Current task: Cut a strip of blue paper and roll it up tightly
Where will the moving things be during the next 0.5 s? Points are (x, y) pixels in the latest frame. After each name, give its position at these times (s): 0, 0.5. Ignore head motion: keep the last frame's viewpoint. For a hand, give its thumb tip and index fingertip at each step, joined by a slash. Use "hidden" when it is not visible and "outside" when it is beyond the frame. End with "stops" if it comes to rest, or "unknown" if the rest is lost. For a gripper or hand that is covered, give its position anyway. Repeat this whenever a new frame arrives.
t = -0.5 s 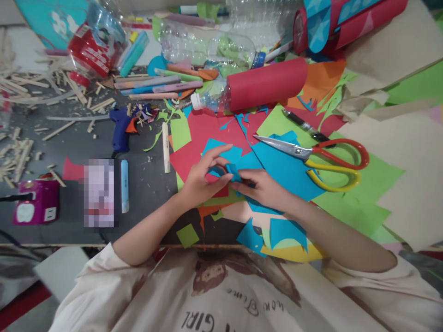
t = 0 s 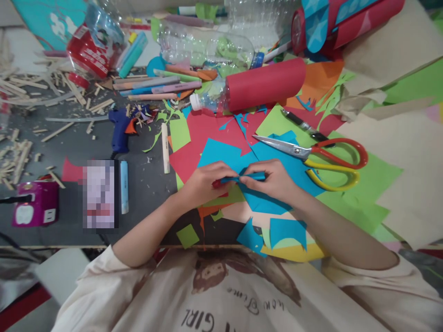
blue paper strip: (239, 177) (238, 167)
right hand: (235, 179)/(245, 186) (236, 171)/(242, 175)

